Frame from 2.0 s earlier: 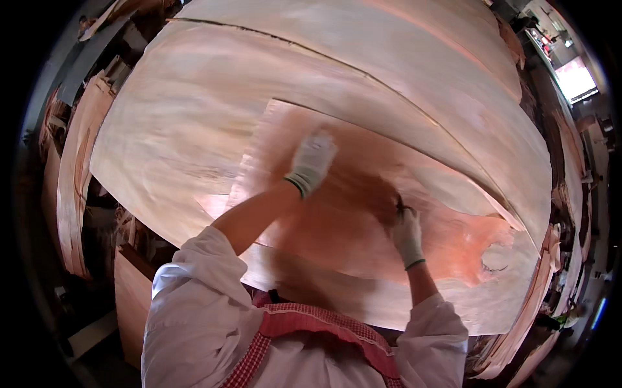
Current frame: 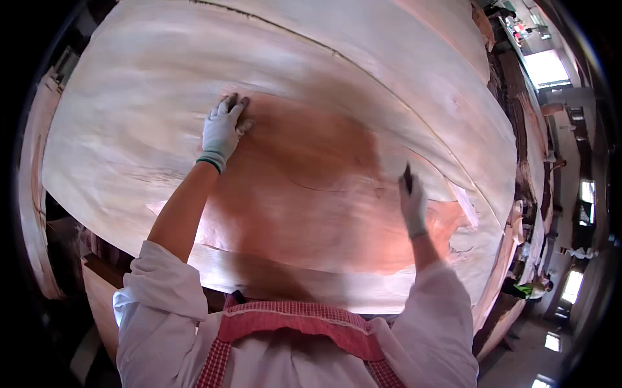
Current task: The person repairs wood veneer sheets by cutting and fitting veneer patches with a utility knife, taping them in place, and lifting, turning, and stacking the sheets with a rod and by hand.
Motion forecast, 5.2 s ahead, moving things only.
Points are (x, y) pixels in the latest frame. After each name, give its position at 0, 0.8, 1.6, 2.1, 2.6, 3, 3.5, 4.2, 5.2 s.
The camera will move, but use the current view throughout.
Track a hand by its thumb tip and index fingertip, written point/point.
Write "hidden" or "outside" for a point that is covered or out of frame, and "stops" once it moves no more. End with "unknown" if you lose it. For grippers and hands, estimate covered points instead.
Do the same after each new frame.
dark utility knife: (408, 178) (421, 160) (427, 288) (437, 198) (465, 192) (448, 7) outside hidden (174, 294)
reddish veneer piece with knot hole: (321, 189) (325, 181) (342, 207) (346, 232) (323, 237) (221, 112) (127, 81) (115, 94) (115, 94)
left hand: (251, 121)/(246, 97) (255, 138)/(257, 125) (256, 148)/(255, 145) (250, 295)/(248, 287) (190, 283)/(175, 261) (64, 111)/(62, 110) (43, 137)/(44, 135) (77, 172)/(84, 158) unknown
right hand: (398, 196)/(402, 187) (415, 162)/(421, 155) (425, 282)/(428, 278) (433, 205)/(439, 195) (461, 199)/(459, 192) (448, 20)/(449, 9) unknown

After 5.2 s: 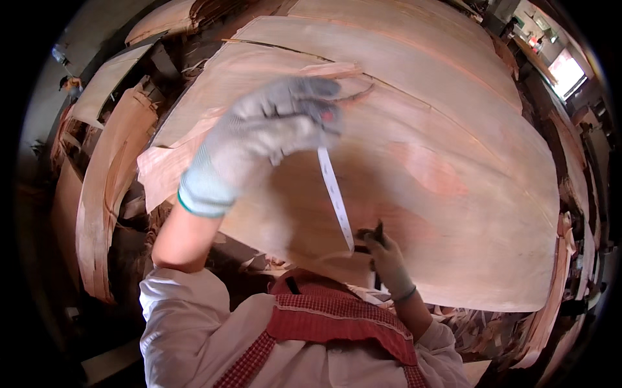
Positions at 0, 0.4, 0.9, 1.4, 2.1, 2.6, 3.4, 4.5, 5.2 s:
dark utility knife: (378, 238) (382, 254) (301, 293) (330, 243) (387, 253) (413, 213) (462, 244) (414, 188) (396, 190)
white paper tape strip: (336, 199) (356, 235) (249, 251) (316, 222) (376, 245) (405, 219) hidden (395, 162) (388, 162)
left hand: (306, 125)/(325, 88) (331, 215)/(330, 158) (225, 205)/(229, 193) (316, 195)/(314, 188) (361, 250)/(372, 236) (396, 224)/(403, 213) (429, 248)/(434, 236) (387, 151)/(388, 147) (381, 152)/(381, 138)
right hand: (369, 237)/(363, 233) (354, 253)/(355, 248) (285, 289)/(284, 282) (320, 242)/(318, 246) (385, 251)/(389, 249) (411, 221)/(415, 217) (456, 245)/(458, 243) (404, 186)/(404, 186) (391, 186)/(388, 190)

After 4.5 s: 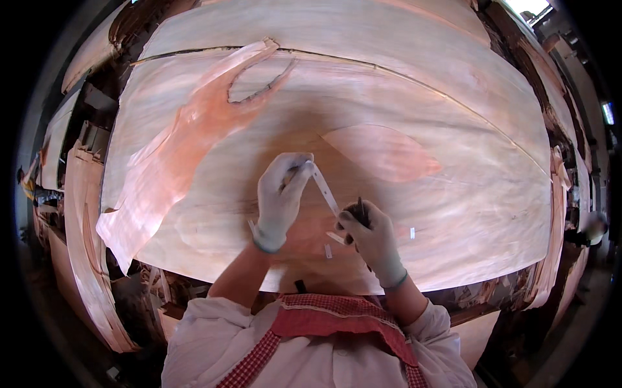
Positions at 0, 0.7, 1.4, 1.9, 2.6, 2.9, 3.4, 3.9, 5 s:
dark utility knife: (362, 212) (351, 190) (431, 153) (430, 168) (450, 187) (451, 208) (435, 210) (320, 250) (124, 271)
reddish veneer piece with knot hole: (185, 141) (185, 141) (185, 141) (185, 141) (185, 141) (185, 141) (185, 141) (185, 141) (194, 173)
white paper tape strip: (325, 190) (332, 160) (387, 157) (419, 155) (441, 179) hidden hidden hidden hidden
left hand: (313, 171)/(314, 163) (323, 145)/(320, 127) (395, 156)/(397, 133) (419, 160)/(423, 149) (428, 172)/(436, 162) (429, 197)/(432, 191) (308, 213)/(305, 201) (212, 320)/(209, 314) (123, 262)/(126, 258)
right hand: (345, 214)/(348, 209) (343, 187)/(341, 192) (423, 153)/(423, 155) (425, 161)/(426, 166) (442, 174)/(439, 180) (453, 193)/(447, 198) (440, 185)/(433, 181) (308, 228)/(301, 227) (126, 270)/(118, 259)

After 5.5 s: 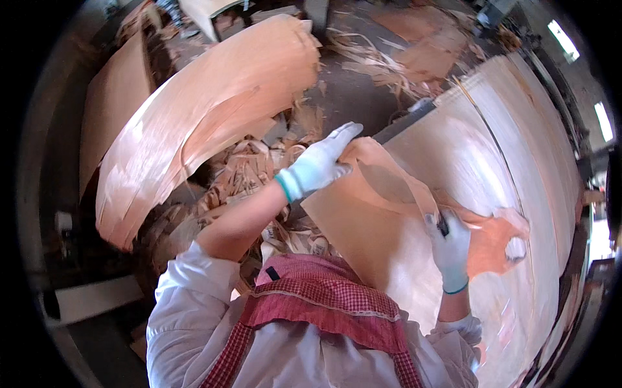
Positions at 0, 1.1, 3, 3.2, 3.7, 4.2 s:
dark utility knife: (442, 225) (531, 230) (328, 74) (303, 72) (317, 62) (420, 51)
reddish veneer piece with knot hole: (428, 204) (509, 193) (180, 89) (202, 95) (215, 82) (215, 82)
white paper tape strip: hidden hidden hidden hidden (298, 87) (391, 70)
left hand: (338, 159)/(354, 123) (234, 131)/(235, 128) (119, 109)/(121, 109) (125, 142)/(128, 142) (146, 107)/(139, 109) (367, 38)/(373, 36)
right hand: (429, 218)/(435, 214) (539, 194)/(535, 201) (335, 74)/(340, 72) (298, 71)/(304, 72) (317, 55)/(316, 60) (425, 47)/(422, 47)

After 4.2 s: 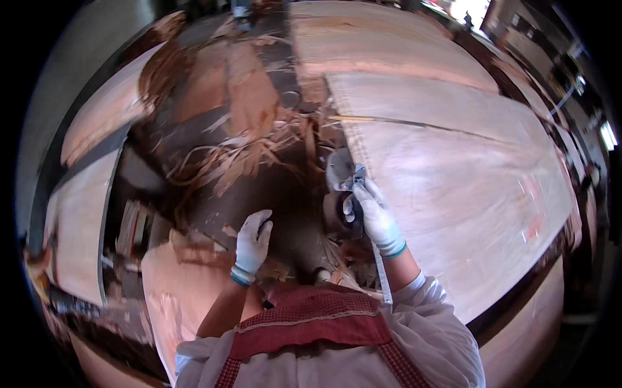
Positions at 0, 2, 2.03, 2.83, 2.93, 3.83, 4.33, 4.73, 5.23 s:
dark utility knife: (358, 199) (400, 133) (400, 141) (384, 196) (394, 193) outside hidden hidden hidden
large pale veneer sheet: (457, 179) (454, 137) (456, 140) (472, 166) (475, 171) (518, 305) (510, 363) outside outside
long thin bamboo rod: (442, 128) (447, 81) (450, 79) (441, 84) (452, 99) outside outside hidden hidden
left hand: (268, 225)/(267, 214) (372, 113)/(378, 106) (366, 115)/(373, 107) (349, 137)/(341, 135) (353, 156)/(344, 154) (419, 285)/(420, 290) (445, 351)/(445, 350) (440, 368)/(441, 362) outside/(440, 383)
right hand: (357, 188)/(347, 184) (406, 118)/(402, 122) (406, 124)/(404, 128) (377, 181)/(386, 194) (393, 176)/(395, 191) outside outside unknown

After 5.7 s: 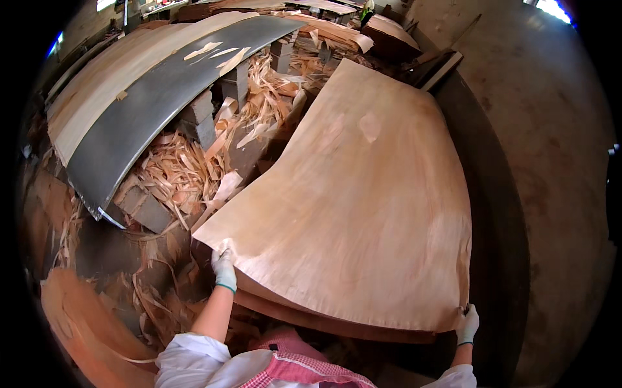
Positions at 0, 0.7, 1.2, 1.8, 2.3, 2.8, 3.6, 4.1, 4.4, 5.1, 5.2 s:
dark utility knife: (466, 310) (446, 312) (434, 318) (417, 320) (407, 320) (407, 340) (461, 331) (420, 312) (359, 301) (178, 166) (139, 148)
large pale veneer sheet: (360, 204) (349, 217) (343, 240) (339, 276) (338, 275) (353, 240) (368, 212) (355, 200) stops
long thin bamboo rod: hidden (438, 352) (425, 355) (407, 348) (399, 343) (430, 304) (471, 231) (435, 196) (395, 175) (197, 70) (148, 73)
left hand: (230, 250)/(223, 242) (257, 278)/(258, 282) (254, 289)/(255, 293) (243, 288)/(242, 286) (232, 284)/(232, 285) (319, 322)/(319, 307) (313, 323)/(308, 314) (253, 345)/(247, 340) (188, 340)/(189, 337) (112, 293)/(115, 292) (95, 280)/(100, 279)
right hand: (461, 309)/(465, 310) (442, 309)/(448, 309) (429, 319)/(437, 315) (414, 320)/(419, 321) (405, 319)/(409, 319) (404, 337)/(407, 339) (460, 330)/(463, 333) (417, 312)/(418, 316) (357, 283)/(356, 291) (172, 159)/(175, 168) (136, 142)/(137, 150)

